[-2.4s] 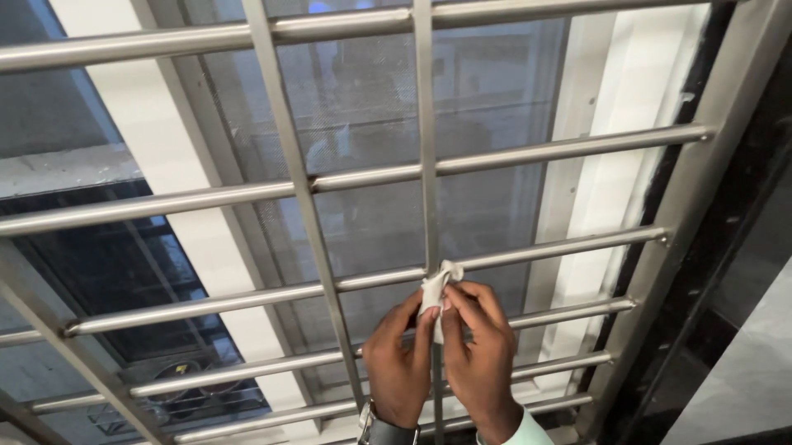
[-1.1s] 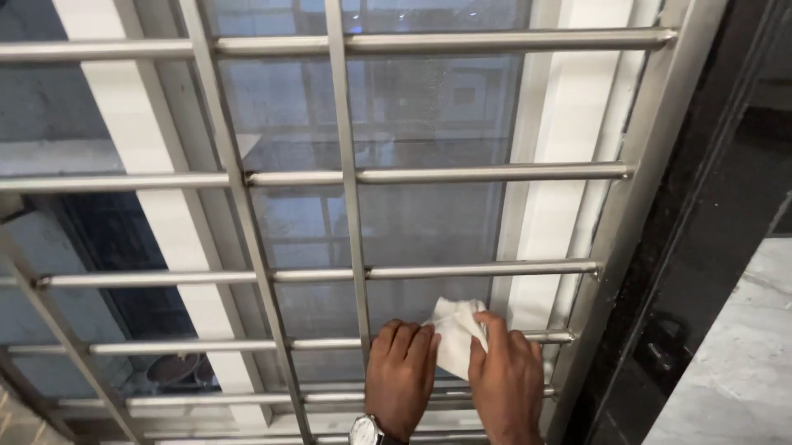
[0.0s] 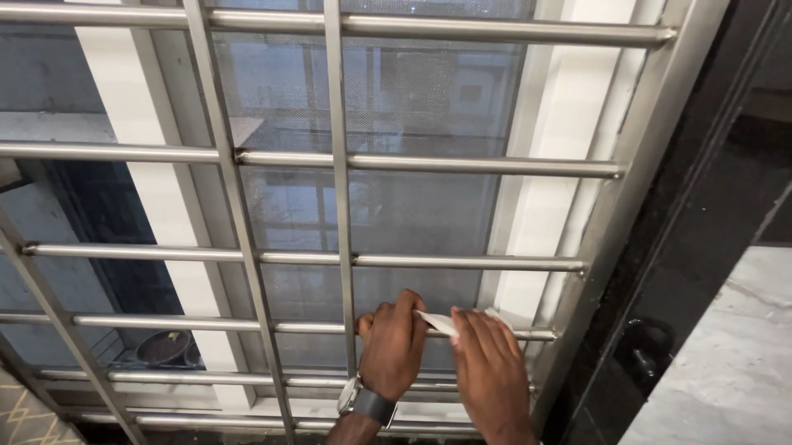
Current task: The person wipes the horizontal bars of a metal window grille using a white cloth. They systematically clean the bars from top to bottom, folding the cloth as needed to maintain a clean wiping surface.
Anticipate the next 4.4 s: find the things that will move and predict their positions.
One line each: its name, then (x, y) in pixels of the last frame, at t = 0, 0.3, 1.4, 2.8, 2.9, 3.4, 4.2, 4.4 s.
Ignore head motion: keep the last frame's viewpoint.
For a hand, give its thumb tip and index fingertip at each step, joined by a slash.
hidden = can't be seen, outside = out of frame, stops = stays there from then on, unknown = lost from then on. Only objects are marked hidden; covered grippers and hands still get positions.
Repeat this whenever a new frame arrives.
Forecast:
white cloth: (445, 324) (456, 307) (435, 336) (505, 315) (485, 333) (409, 325) stops
left hand: (430, 322)/(426, 311) (452, 326)/(422, 297) (429, 342)/(432, 320) (473, 338)/(473, 308) (469, 342)/(466, 309) (395, 343)/(398, 313) (389, 339)/(385, 313) (388, 340)/(383, 314)
right hand: (453, 339)/(458, 309) (480, 315)/(485, 317) (431, 350)/(433, 313) (490, 349)/(490, 319) (485, 358)/(485, 323) (431, 338)/(426, 313) (445, 344)/(431, 315) (444, 346)/(428, 316)

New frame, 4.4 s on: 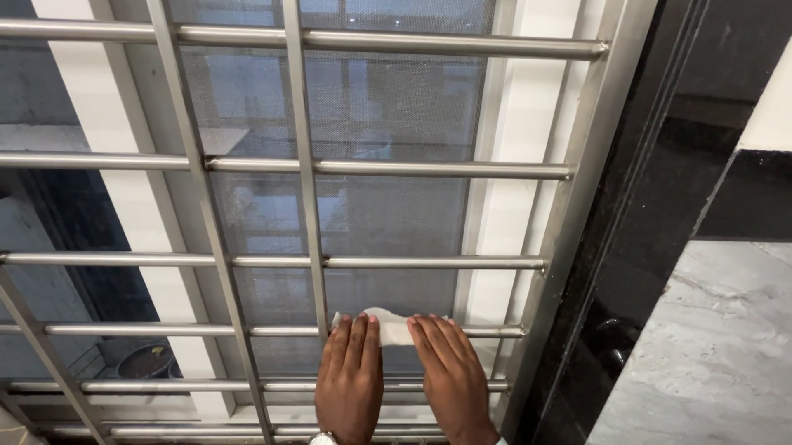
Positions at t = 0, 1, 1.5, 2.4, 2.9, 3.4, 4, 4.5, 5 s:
white cloth: (392, 329) (421, 332) (453, 280) (417, 256) (424, 230) (417, 269) (399, 285) (526, 284) hidden
left hand: (373, 343)/(368, 318) (381, 344)/(390, 327) (424, 285)/(426, 262) (406, 274)/(401, 233) (404, 245)/(420, 226) (377, 260)/(407, 234) (385, 296)/(397, 248) (444, 300)/(451, 276) (462, 297)/(463, 294)
right hand: (428, 348)/(412, 319) (463, 349)/(450, 325) (490, 285)/(481, 267) (436, 279)/(431, 255) (441, 256)/(445, 248) (448, 276)/(450, 271) (404, 278)/(403, 254) (457, 290)/(461, 267) (481, 279)/(486, 285)

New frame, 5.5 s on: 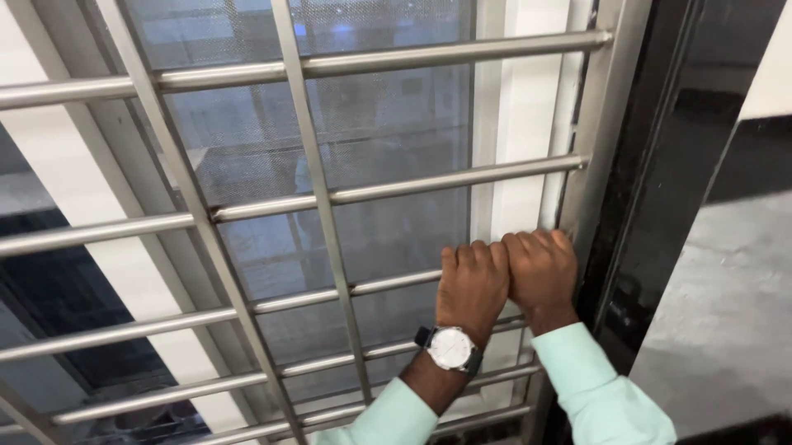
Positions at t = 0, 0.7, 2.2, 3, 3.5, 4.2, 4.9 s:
white cloth: hidden (518, 246) (383, 264) (387, 263) (380, 216) (283, 199) (291, 258)
left hand: (494, 264)/(489, 263) (441, 280)/(438, 257) (358, 264)/(352, 242) (378, 249)/(378, 231) (370, 222)/(364, 203) (275, 241)/(269, 216) (277, 294)/(273, 265)
right hand: (504, 243)/(510, 253) (450, 246)/(459, 251) (382, 286)/(370, 246) (393, 268)/(385, 239) (396, 221)/(378, 192) (336, 238)/(301, 201) (325, 293)/(308, 268)

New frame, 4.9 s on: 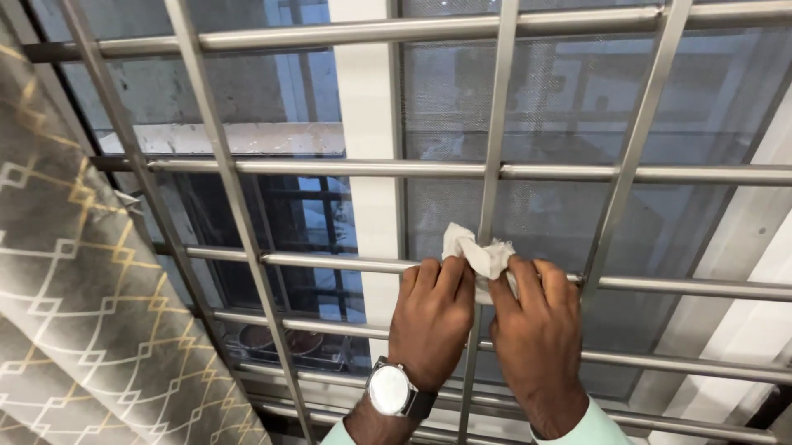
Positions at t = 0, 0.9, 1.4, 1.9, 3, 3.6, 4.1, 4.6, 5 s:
white cloth: (480, 256) (311, 256) (298, 251) (377, 263) (346, 312) (373, 300) (375, 303) (397, 321) (362, 324)
left hand: (461, 292)/(464, 260) (318, 284)/(318, 252) (276, 278)/(270, 257) (351, 263)/(348, 245) (332, 338)/(336, 298) (355, 323)/(356, 309) (364, 324)/(362, 312) (383, 329)/(385, 314) (343, 323)/(347, 304)
right hand: (506, 303)/(494, 272) (346, 277)/(337, 258) (296, 264)/(293, 244) (385, 272)/(377, 247) (357, 332)/(351, 298) (367, 319)/(371, 306) (373, 325)/(375, 307) (402, 335)/(400, 303) (377, 338)/(372, 309)

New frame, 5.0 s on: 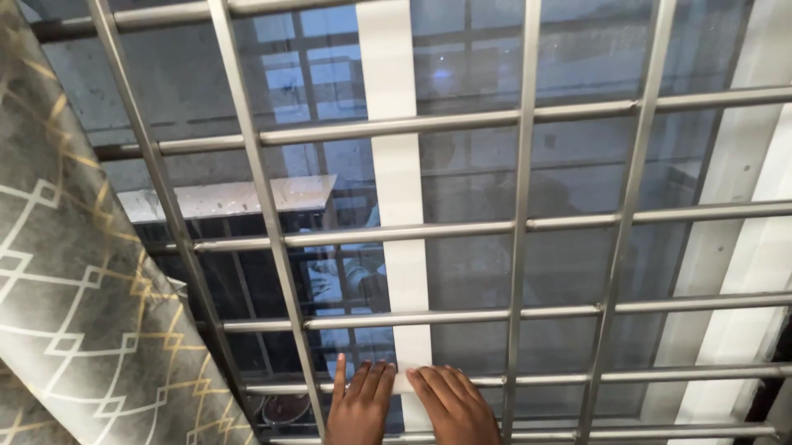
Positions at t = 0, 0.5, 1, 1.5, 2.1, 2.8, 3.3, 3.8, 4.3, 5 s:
white cloth: (402, 382) (454, 335) (436, 270) (403, 271) (383, 277) (464, 275) (565, 221) (530, 273) (594, 255) (644, 254)
left hand: (379, 383)/(381, 361) (415, 354)/(441, 327) (400, 290)/(428, 244) (394, 281)/(405, 248) (384, 278)/(377, 269) (430, 291)/(450, 259) (510, 233)/(539, 206) (517, 276)/(526, 264) (559, 267)/(555, 266) (596, 268)/(618, 237)
right hand: (423, 397)/(414, 366) (488, 357)/(476, 334) (467, 292)/(465, 263) (413, 282)/(412, 261) (402, 286)/(401, 264) (491, 288)/(481, 265) (613, 237)/(598, 216) (572, 283)/(551, 269) (640, 264)/(633, 255) (667, 264)/(662, 257)

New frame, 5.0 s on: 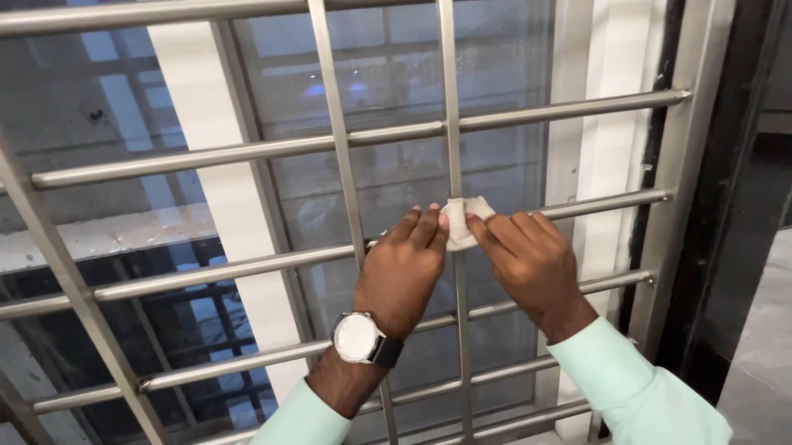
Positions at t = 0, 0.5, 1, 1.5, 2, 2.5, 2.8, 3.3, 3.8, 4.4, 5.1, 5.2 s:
white cloth: (463, 221) (459, 224) (533, 205) (553, 204) (555, 200) (589, 194) (579, 194) (579, 188) (590, 214) (542, 274) (542, 276) (533, 278)
left hand: (430, 243)/(443, 210) (433, 260)/(435, 225) (513, 244)/(503, 209) (556, 209)/(524, 203) (555, 209)/(526, 198) (570, 196)/(562, 199) (552, 194)/(548, 197) (548, 208)/(549, 195) (557, 230)/(558, 200) (534, 291)/(520, 264) (509, 290)/(509, 277) (506, 288)/(506, 276)
right hand: (478, 226)/(472, 220) (490, 234)/(472, 217) (578, 211)/(566, 198) (585, 220)/(560, 189) (575, 207)/(564, 181) (601, 196)/(599, 188) (575, 205)/(586, 196) (581, 194)/(587, 190) (607, 207)/(597, 179) (552, 286)/(544, 257) (550, 278)/(551, 267) (545, 286)/(545, 268)

